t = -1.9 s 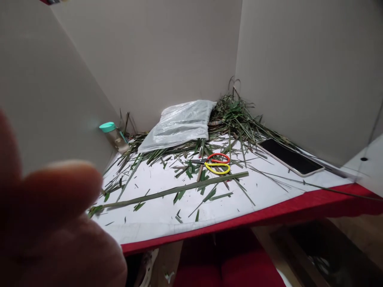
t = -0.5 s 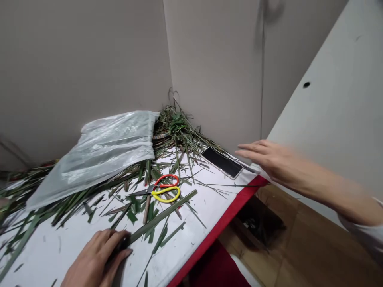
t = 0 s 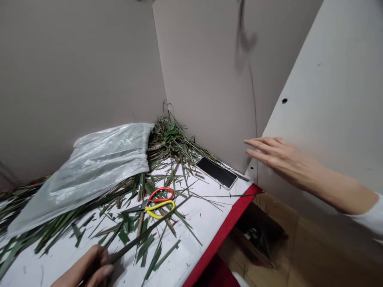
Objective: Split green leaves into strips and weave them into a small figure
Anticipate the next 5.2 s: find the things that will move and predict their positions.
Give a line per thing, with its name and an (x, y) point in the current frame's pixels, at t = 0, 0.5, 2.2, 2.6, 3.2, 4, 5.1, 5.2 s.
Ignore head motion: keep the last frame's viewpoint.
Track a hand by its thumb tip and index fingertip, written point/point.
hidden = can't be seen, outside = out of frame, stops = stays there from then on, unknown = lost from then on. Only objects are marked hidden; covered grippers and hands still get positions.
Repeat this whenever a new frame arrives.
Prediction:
long green leaf: hidden hidden (133, 210) (137, 212) (144, 214) (149, 233) (150, 239) (150, 238)
thin cord with needle tip: (253, 92) (234, 84) hidden (183, 161) (123, 239) (138, 230) (138, 229) (141, 227)
right hand: (266, 155)/(247, 155) (242, 137)/(237, 133) unknown

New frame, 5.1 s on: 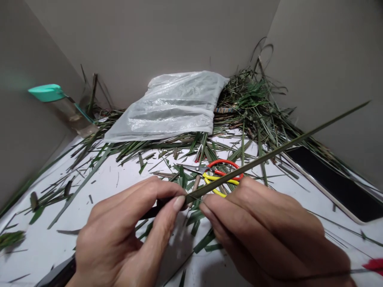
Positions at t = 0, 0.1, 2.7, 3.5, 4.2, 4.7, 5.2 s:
long green leaf: (190, 198) (191, 197) hidden (191, 189) (192, 187) (190, 186) (193, 189)
thin cord with needle tip: hidden (342, 268) (326, 250) (341, 151) outside outside outside
right hand: (230, 232)/(208, 202) (229, 232)/(206, 203) (210, 223)/(198, 227) (200, 204)/(199, 222) (200, 199)/(196, 211) (200, 199)/(196, 211) (212, 185)/(207, 200)

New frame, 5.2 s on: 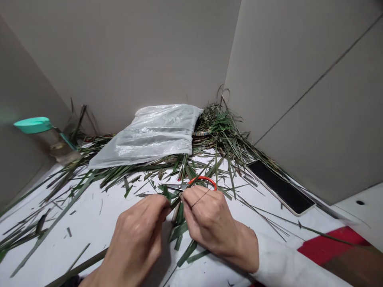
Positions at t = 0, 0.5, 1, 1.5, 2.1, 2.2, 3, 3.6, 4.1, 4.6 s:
long green leaf: (174, 204) (169, 210) (161, 222) (139, 223) (158, 200) (157, 197) (190, 202) (191, 189) (170, 198) hidden
thin cord with needle tip: (284, 115) (334, 134) (353, 129) (361, 146) (372, 141) (362, 138) (344, 135) outside outside (353, 172)
left hand: (158, 211)/(169, 215) (159, 217)/(161, 224) (152, 231)/(154, 232) (135, 225)/(134, 226) (142, 203)/(154, 199) (140, 197)/(155, 196) (202, 242)/(215, 238) (193, 193)/(187, 191) (170, 195)/(164, 208) unknown
right hand: (189, 199)/(186, 213) (199, 178)/(198, 190) (210, 165)/(207, 173) (217, 151)/(218, 160) (209, 161)/(213, 167) (208, 164)/(211, 171) (197, 209)/(199, 214) (203, 166)/(201, 172) (194, 181)/(192, 189) (192, 184)/(189, 192)

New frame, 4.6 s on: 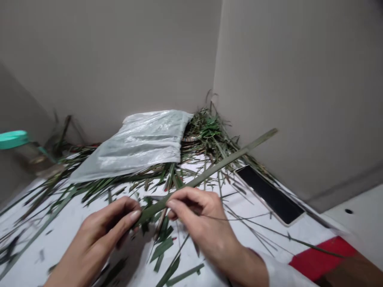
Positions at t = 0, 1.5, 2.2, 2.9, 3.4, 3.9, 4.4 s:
thin cord with needle tip: (329, 191) (232, 249) (230, 258) (220, 258) (221, 267) (221, 268) (224, 233)
right hand: (167, 202)/(165, 211) (168, 228)/(168, 246) (170, 226)/(171, 247) (170, 230)/(162, 235) (170, 230)/(163, 235) (162, 243)/(155, 239) (160, 251)/(151, 234)

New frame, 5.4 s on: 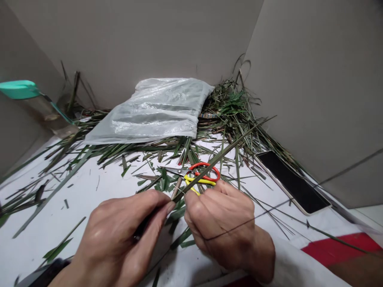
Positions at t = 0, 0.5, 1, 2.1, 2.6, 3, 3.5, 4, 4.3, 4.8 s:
long green leaf: (178, 198) (182, 190) (186, 183) (188, 188) (203, 168) (199, 177) (199, 173) (200, 168) (199, 171) (195, 175)
thin cord with needle tip: (317, 184) outside hidden hidden hidden hidden hidden hidden hidden hidden
right hand: (192, 207)/(181, 200) (217, 172)/(211, 186) (216, 184)/(205, 181) (221, 176)/(210, 177) (211, 179)/(205, 191) (215, 171)/(213, 188) (211, 174)/(208, 189) (212, 172)/(207, 186) (209, 172)/(207, 184) (211, 167)/(207, 178)

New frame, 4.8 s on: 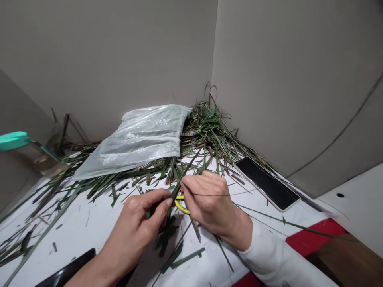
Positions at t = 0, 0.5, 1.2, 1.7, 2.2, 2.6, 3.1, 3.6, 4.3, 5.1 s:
long green leaf: (174, 195) (164, 196) (163, 204) (177, 188) (137, 190) (139, 190) (144, 192) (180, 167) (169, 184) (166, 176)
thin cord with needle tip: (320, 155) (302, 155) (321, 84) stops
left hand: (174, 198)/(172, 214) (166, 197)/(159, 217) (166, 206)/(160, 226) (185, 186)/(175, 200) (163, 181)/(180, 180) (153, 190)/(169, 185) (170, 192)/(172, 196) (181, 189)/(172, 190) (167, 193)/(168, 193) (154, 194)/(158, 204)
right hand: (186, 185)/(185, 196) (188, 180)/(186, 189) (223, 142)/(224, 143) (195, 183)/(188, 171) (202, 160)/(199, 162) (193, 166)/(192, 162) (178, 190)/(170, 192) (177, 180)/(181, 178) (168, 188)/(170, 193) (193, 113)/(191, 114)

